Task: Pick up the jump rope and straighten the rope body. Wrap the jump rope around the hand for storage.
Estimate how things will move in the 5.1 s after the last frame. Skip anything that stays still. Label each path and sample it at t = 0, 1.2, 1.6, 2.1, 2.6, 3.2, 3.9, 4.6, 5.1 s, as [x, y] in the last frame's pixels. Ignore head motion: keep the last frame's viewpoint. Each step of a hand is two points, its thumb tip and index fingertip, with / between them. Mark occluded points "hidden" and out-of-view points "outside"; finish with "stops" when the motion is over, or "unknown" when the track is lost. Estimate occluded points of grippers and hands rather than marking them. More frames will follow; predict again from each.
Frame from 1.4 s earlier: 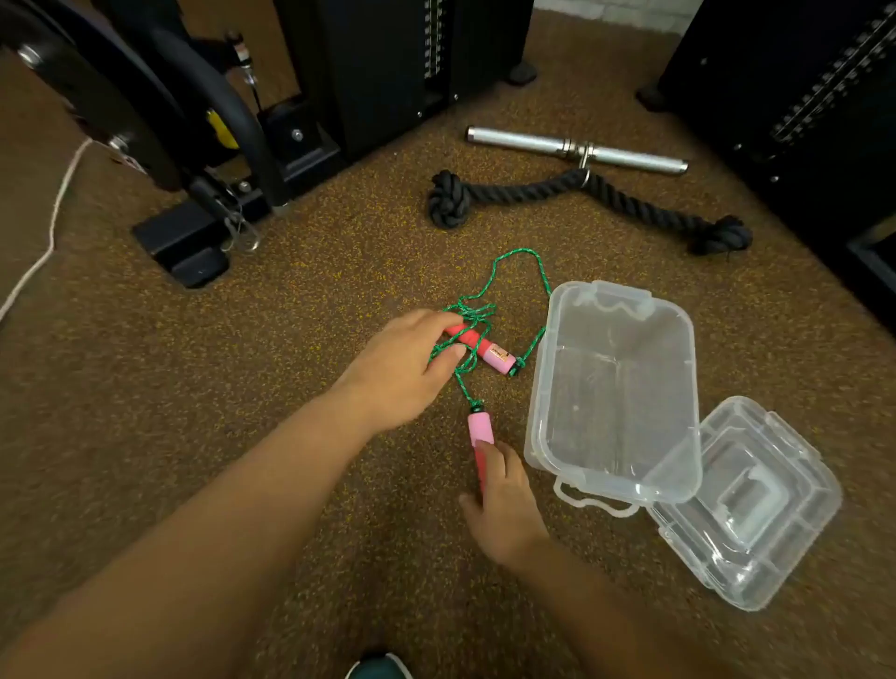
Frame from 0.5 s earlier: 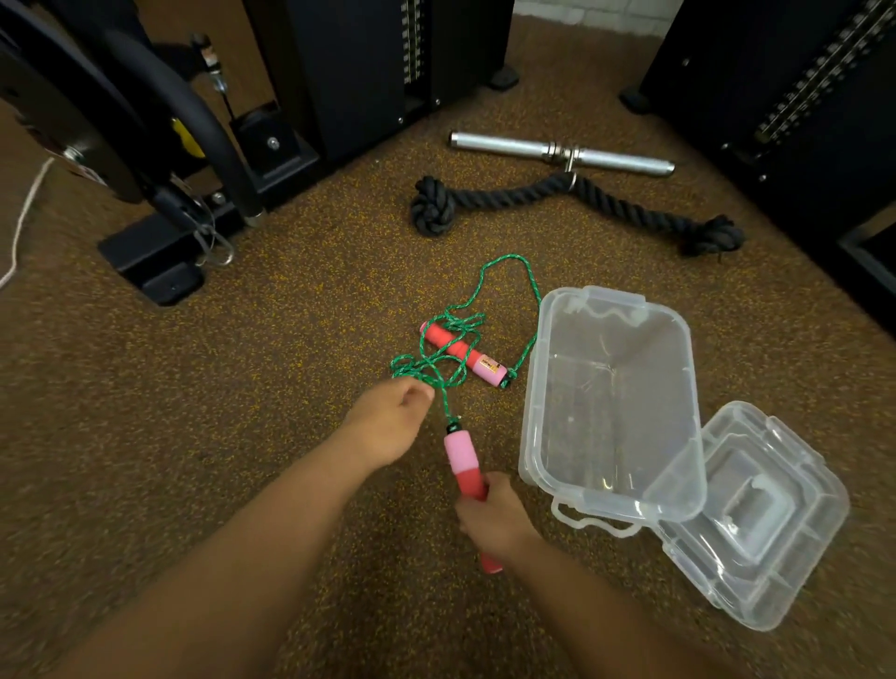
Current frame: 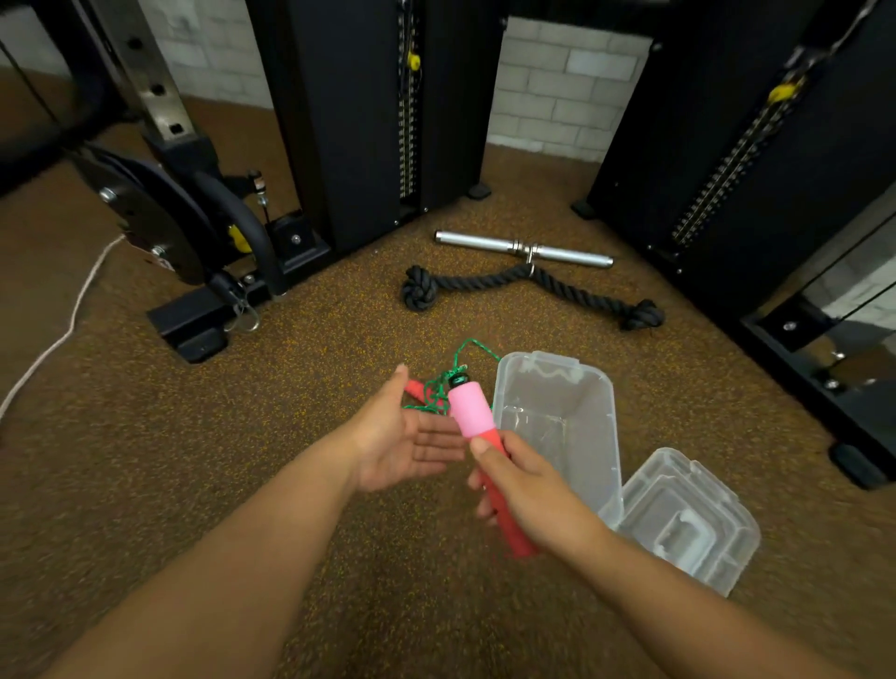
green jump rope with pink and red handles: [465, 398] [515, 465] [507, 497] [564, 556] [543, 526] [530, 519] [539, 547] [526, 508] [528, 508]
left hand: [408, 368]/[469, 437] [497, 357]/[569, 409] [513, 342]/[593, 379] [645, 411]/[719, 500] [592, 373]/[674, 433] [545, 370]/[605, 434] [622, 412]/[600, 469] [521, 349]/[524, 389] [541, 357]/[545, 402]
right hand: [469, 443]/[467, 456] [547, 557]/[530, 554] [533, 592]/[524, 573] [617, 509]/[604, 429] [590, 480]/[578, 506] [603, 486]/[576, 508] [638, 429]/[610, 450] [723, 442]/[692, 459] [765, 411]/[733, 429]

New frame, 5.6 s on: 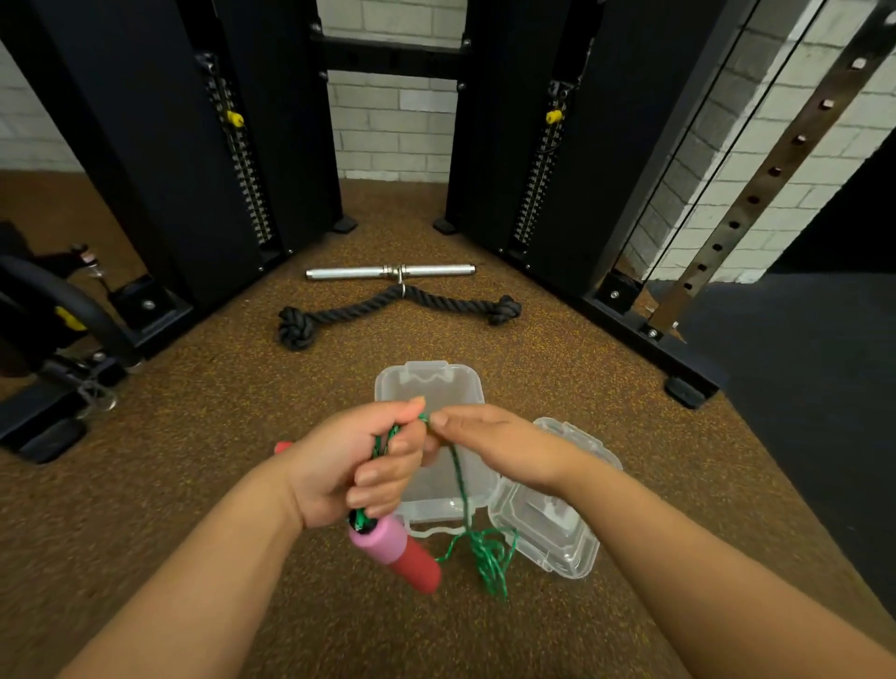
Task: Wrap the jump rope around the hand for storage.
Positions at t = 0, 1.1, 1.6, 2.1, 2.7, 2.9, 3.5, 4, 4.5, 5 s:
green jump rope with pink and red handles: [375, 529] [389, 477] [370, 486] [350, 434] [352, 494] [318, 470] [296, 455] [347, 492] [356, 449] [365, 450]
left hand: [425, 404]/[397, 450] [359, 344]/[467, 450] [410, 387]/[444, 418] [342, 344]/[373, 340] [419, 397]/[425, 454] [347, 356]/[338, 400] [306, 338]/[302, 381] [401, 396]/[406, 449] [362, 340]/[419, 350] [312, 325]/[415, 373]
right hand: [433, 415]/[414, 446] [421, 377]/[419, 405] [425, 394]/[428, 431] [392, 463]/[406, 490] [439, 381]/[444, 421] [462, 391]/[443, 412] [518, 353]/[513, 388] [426, 423]/[406, 466] [403, 440]/[412, 468] [371, 461]/[379, 487]

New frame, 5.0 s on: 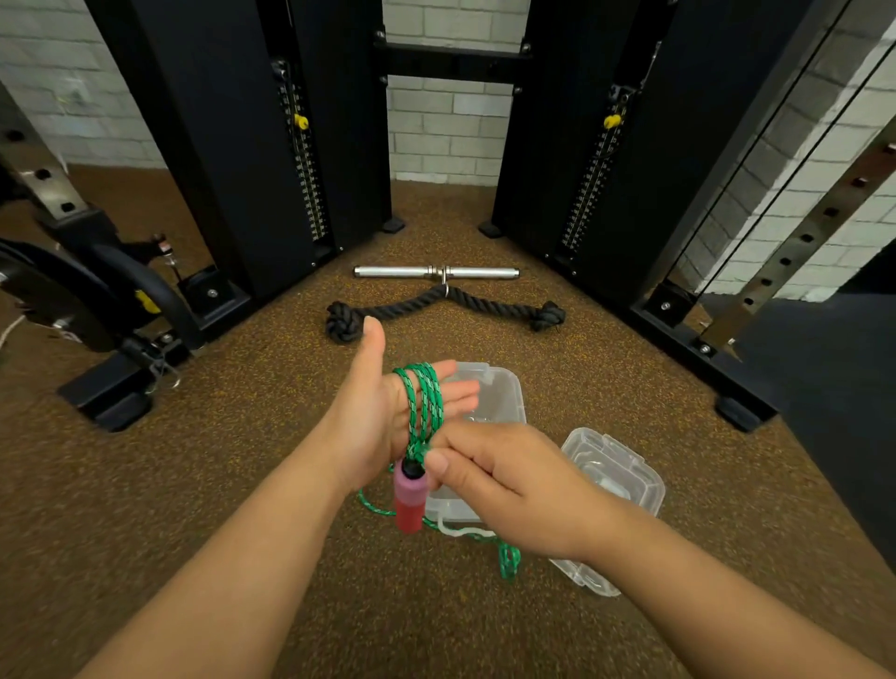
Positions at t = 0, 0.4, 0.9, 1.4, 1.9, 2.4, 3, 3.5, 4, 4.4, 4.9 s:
green jump rope with pink and red handles: [417, 442] [441, 488] [380, 449] [338, 436] [356, 442] [419, 475] [414, 426] [430, 479] [389, 438] [405, 410] [414, 454]
left hand: [373, 319]/[466, 372] [492, 385]/[536, 498] [406, 337]/[438, 398] [335, 315]/[372, 355] [373, 326]/[407, 379] [477, 383]/[497, 467] [352, 307]/[456, 358] [492, 400]/[522, 459] [412, 330]/[440, 371] [384, 313]/[442, 320] [425, 345]/[483, 421]
right hand: [426, 453]/[431, 480] [488, 365]/[487, 399] [508, 376]/[527, 427] [555, 358]/[551, 397] [548, 391]/[539, 419] [481, 400]/[448, 436] [452, 432]/[462, 472] [492, 356]/[487, 387] [493, 392]/[491, 426] [476, 424]/[482, 458] [471, 389]/[468, 429]

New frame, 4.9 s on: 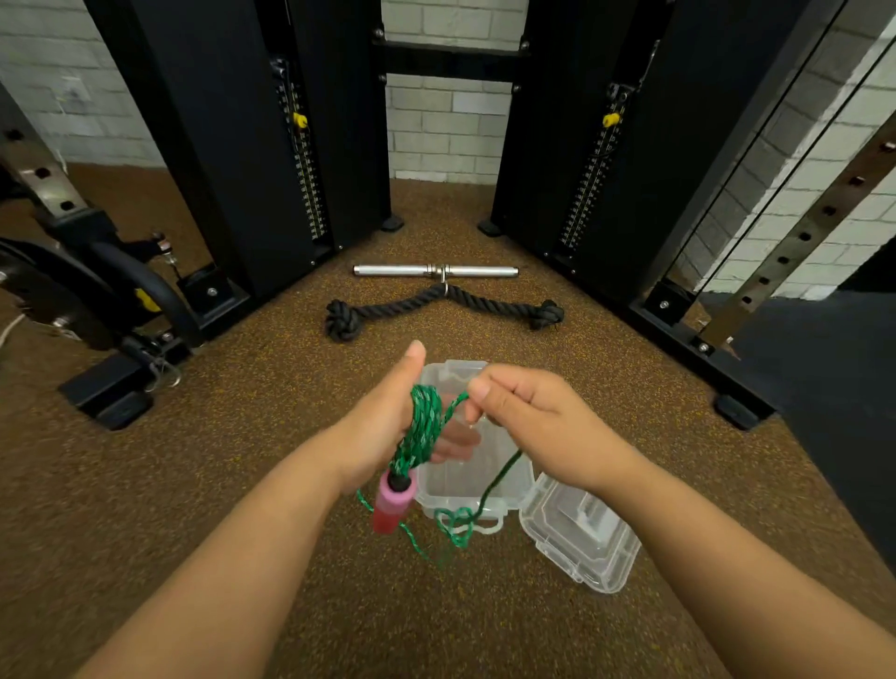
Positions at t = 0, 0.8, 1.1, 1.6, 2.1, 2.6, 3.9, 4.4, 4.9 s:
green jump rope with pink and red handles: [412, 451] [323, 416] [361, 436] [391, 468] [418, 405] [431, 449] [322, 411] [386, 453] [395, 444]
left hand: [423, 343]/[480, 418] [307, 292]/[312, 333] [386, 316]/[382, 368] [447, 352]/[438, 412] [378, 311]/[452, 326] [401, 327]/[503, 426] [300, 306]/[335, 326] [425, 344]/[440, 396] [423, 334]/[455, 380]
right hand: [468, 387]/[464, 426] [517, 377]/[503, 404] [516, 397]/[494, 402] [466, 406]/[443, 386] [454, 441]/[455, 464] [472, 389]/[476, 421] [529, 368]/[518, 403] [478, 413]/[454, 376] [458, 417]/[442, 438]

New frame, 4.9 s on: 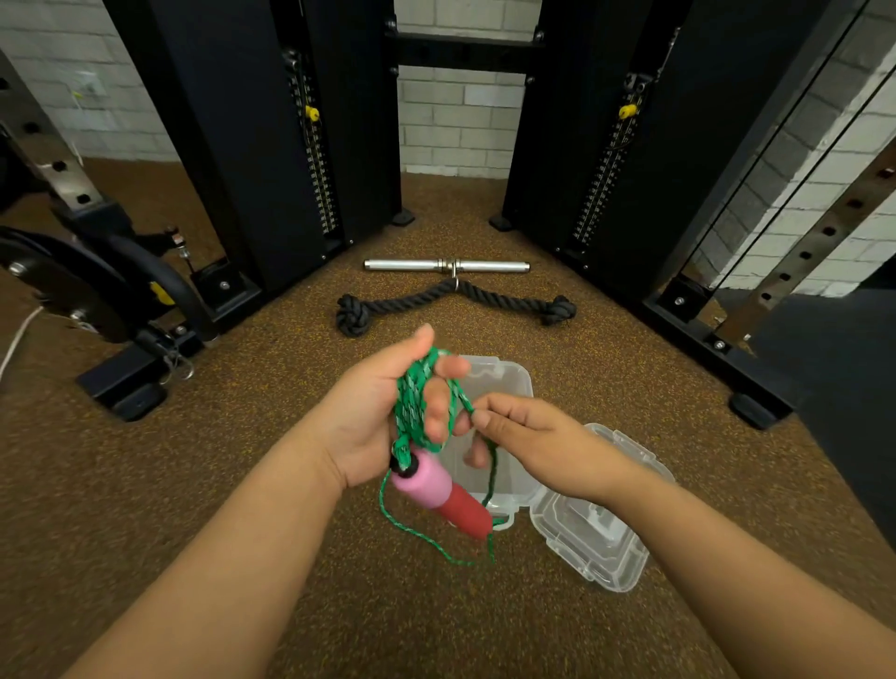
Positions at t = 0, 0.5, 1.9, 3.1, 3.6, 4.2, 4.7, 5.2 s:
green jump rope with pink and red handles: [409, 440] [419, 428] [359, 414] [395, 463] [335, 382] [376, 390] [459, 478] [420, 440]
left hand: [438, 328]/[471, 375] [415, 325]/[478, 382] [362, 292]/[363, 336] [487, 379]/[488, 445] [292, 280]/[333, 285] [321, 282]/[400, 321] [476, 351]/[524, 493] [435, 303]/[451, 369]
right hand: [472, 413]/[455, 434] [452, 411]/[465, 459] [496, 399]/[489, 408] [497, 354]/[503, 397] [469, 427]/[464, 467] [427, 474]/[427, 507] [499, 376]/[504, 409] [506, 374]/[499, 413]

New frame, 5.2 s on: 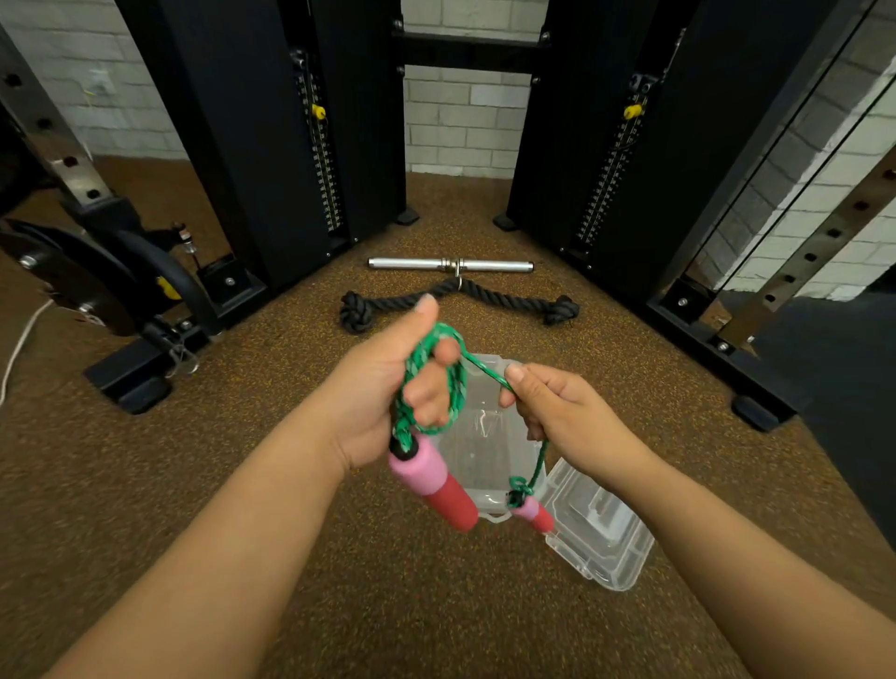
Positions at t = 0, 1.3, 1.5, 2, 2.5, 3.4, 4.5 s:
green jump rope with pink and red handles: [420, 431] [450, 458] [454, 458] [463, 445] [480, 413] [486, 409] [475, 357]
left hand: [437, 297]/[451, 361] [497, 365]/[495, 429] [491, 368]/[453, 408] [506, 439]/[519, 418] [535, 445]/[543, 420] [497, 419]/[503, 389] [451, 303]/[466, 297]
right hand: [506, 368]/[498, 407] [483, 361]/[455, 376] [488, 356]/[433, 395] [480, 409]/[468, 423] [490, 401]/[463, 381] [507, 390]/[487, 381] [477, 458]/[476, 387]

